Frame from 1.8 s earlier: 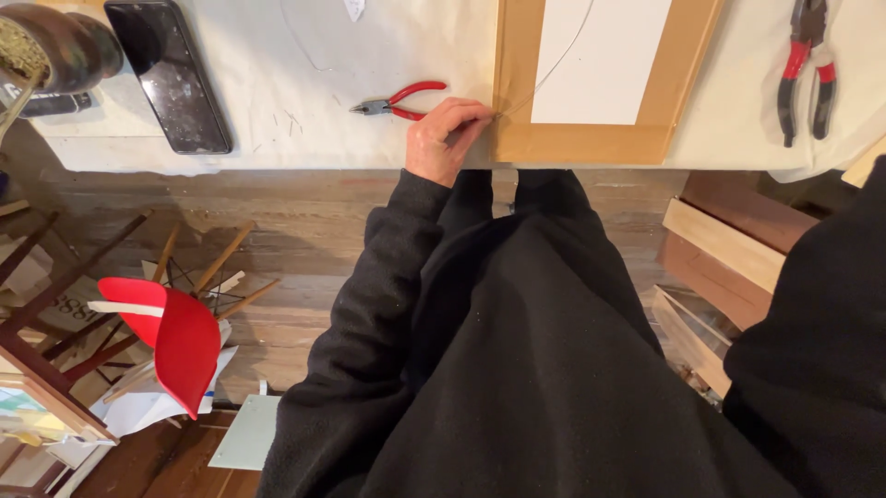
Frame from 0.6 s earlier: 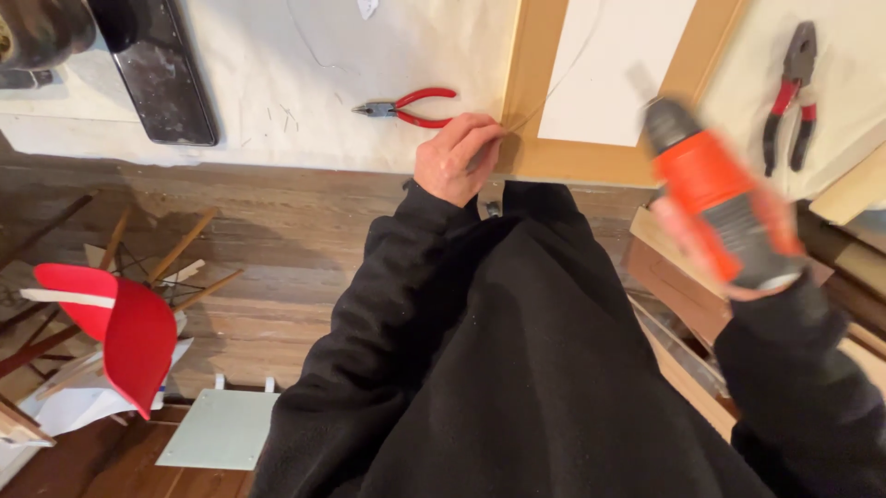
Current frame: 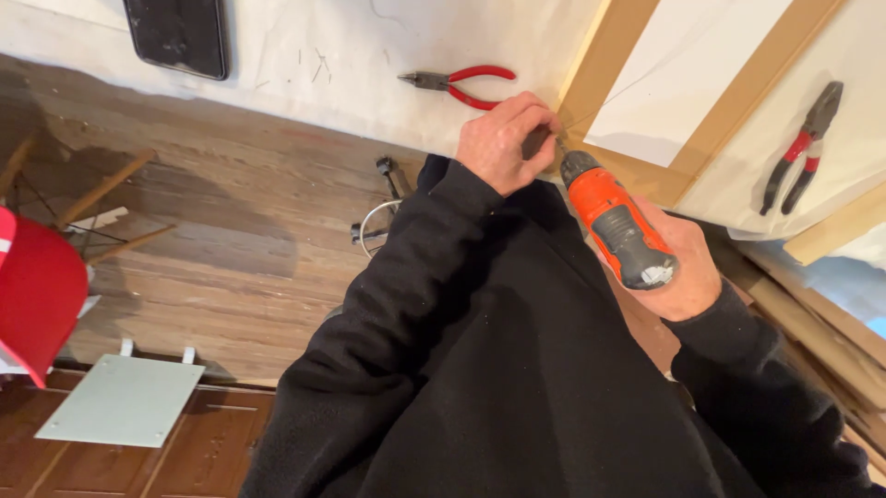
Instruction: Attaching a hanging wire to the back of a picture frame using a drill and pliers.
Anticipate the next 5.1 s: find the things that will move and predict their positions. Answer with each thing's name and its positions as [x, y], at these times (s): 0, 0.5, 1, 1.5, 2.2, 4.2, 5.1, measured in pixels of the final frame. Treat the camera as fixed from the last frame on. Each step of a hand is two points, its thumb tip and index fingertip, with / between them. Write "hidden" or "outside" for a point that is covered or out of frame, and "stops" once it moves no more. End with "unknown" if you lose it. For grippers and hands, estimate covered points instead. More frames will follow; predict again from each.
orange and black cordless drill: [616, 221] [627, 212] [633, 203] [642, 200] [644, 196] outside outside
thin piece of hanging wire: [640, 76] [651, 65] [652, 56] [667, 41] [673, 37] [796, 13] [693, 20]
right hand: [601, 257]/[603, 210] [605, 245]/[610, 197] [602, 240]/[602, 186] [603, 230]/[605, 189] [610, 231]/[614, 199] outside outside

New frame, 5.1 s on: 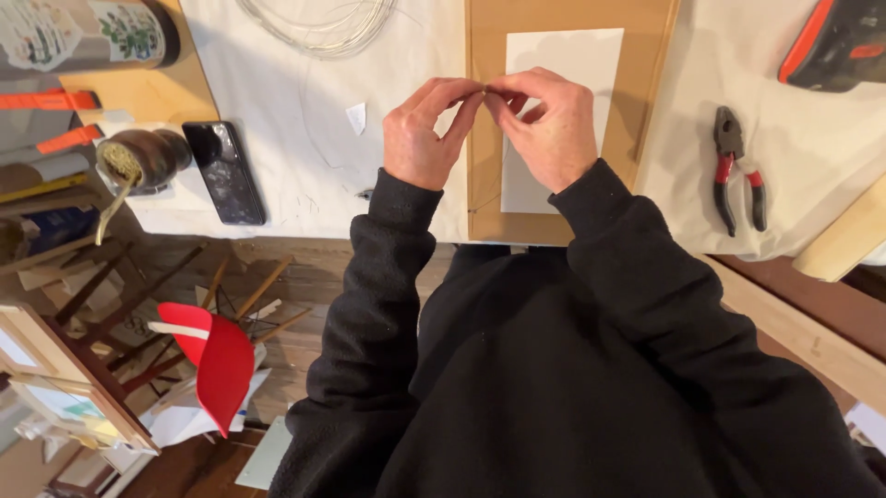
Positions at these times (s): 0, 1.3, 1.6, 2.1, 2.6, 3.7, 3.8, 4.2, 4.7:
thin piece of hanging wire: [491, 131] [592, 151] [610, 197] [607, 213] [611, 223] hidden hidden hidden hidden
small screw: [486, 89] [646, 162] [627, 203] [625, 213] [628, 224] stops
left hand: [475, 97]/[472, 86] [548, 127]/[549, 112] [603, 200]/[610, 188] [607, 219]/[615, 208] [611, 228]/[618, 220] [607, 235]/[617, 228] [606, 236]/[617, 228] [611, 232]/[619, 223] [614, 229]/[622, 220]
right hand: [492, 98]/[488, 85] [647, 170]/[654, 156] [632, 216]/[641, 205] [626, 222]/[634, 211] [627, 231]/[636, 223] [632, 238]/[640, 229] [632, 238]/[640, 229] [626, 234]/[626, 231] [625, 230]/[632, 227]

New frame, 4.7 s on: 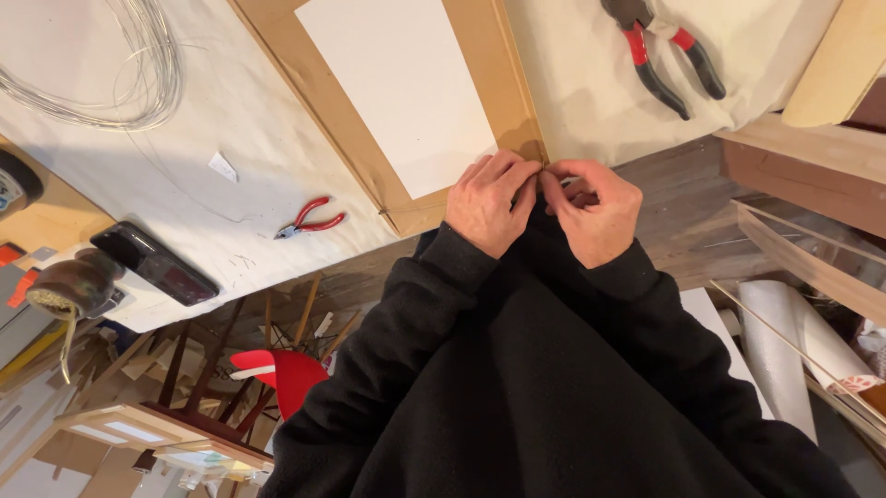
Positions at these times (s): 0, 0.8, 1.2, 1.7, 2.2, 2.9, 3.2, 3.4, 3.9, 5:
orange and black cordless drill: hidden hidden hidden hidden hidden hidden hidden hidden [564, 274] [555, 242]
small screw: [544, 167] [543, 153] [562, 162] [546, 152] [546, 154] hidden hidden hidden hidden hidden
left hand: [531, 180]/[536, 167] [535, 171]/[535, 153] [536, 162]/[536, 150] [536, 166]/[538, 147] [536, 165]/[537, 148] [538, 160]/[540, 146] [541, 165]/[543, 152] [545, 171]/[545, 161] [533, 163]/[529, 153] [537, 159]/[533, 149]
right hand: [546, 175]/[553, 168] [547, 157]/[553, 160] [566, 166]/[569, 159] [553, 158]/[556, 149] [548, 164]/[552, 158] [647, 116]/[703, 77] outside [726, 26]/[726, 11] [579, 307]/[584, 255] [566, 288]/[575, 219]

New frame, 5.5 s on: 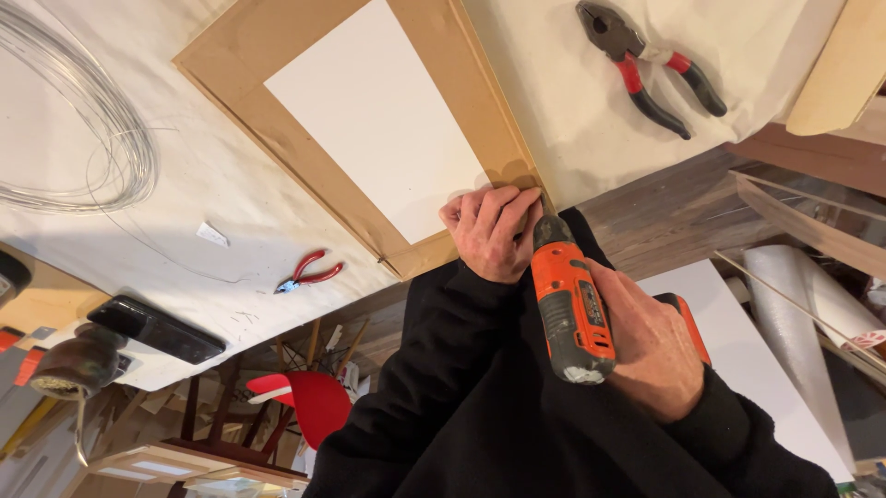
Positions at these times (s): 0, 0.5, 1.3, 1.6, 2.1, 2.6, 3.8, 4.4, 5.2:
orange and black cordless drill: [569, 304] [552, 308] [538, 308] [537, 306] [543, 304] [546, 301] [553, 298] [568, 299] [568, 298]
left hand: [537, 199]/[533, 189] [541, 199]/[536, 188] [539, 205]/[535, 187] [539, 201]/[535, 186] [539, 199]/[536, 187] [541, 199]/[535, 186] [541, 203]/[538, 186] [540, 232]/[538, 202] [543, 225]/[538, 201]
right hand: [567, 336]/[583, 259] [562, 327]/[577, 256] [548, 321]/[577, 294] [551, 319]/[582, 299] [549, 321]/[586, 298] [548, 320]/[586, 293] [563, 313]/[593, 285] [569, 323]/[593, 275] [571, 328]/[596, 279]

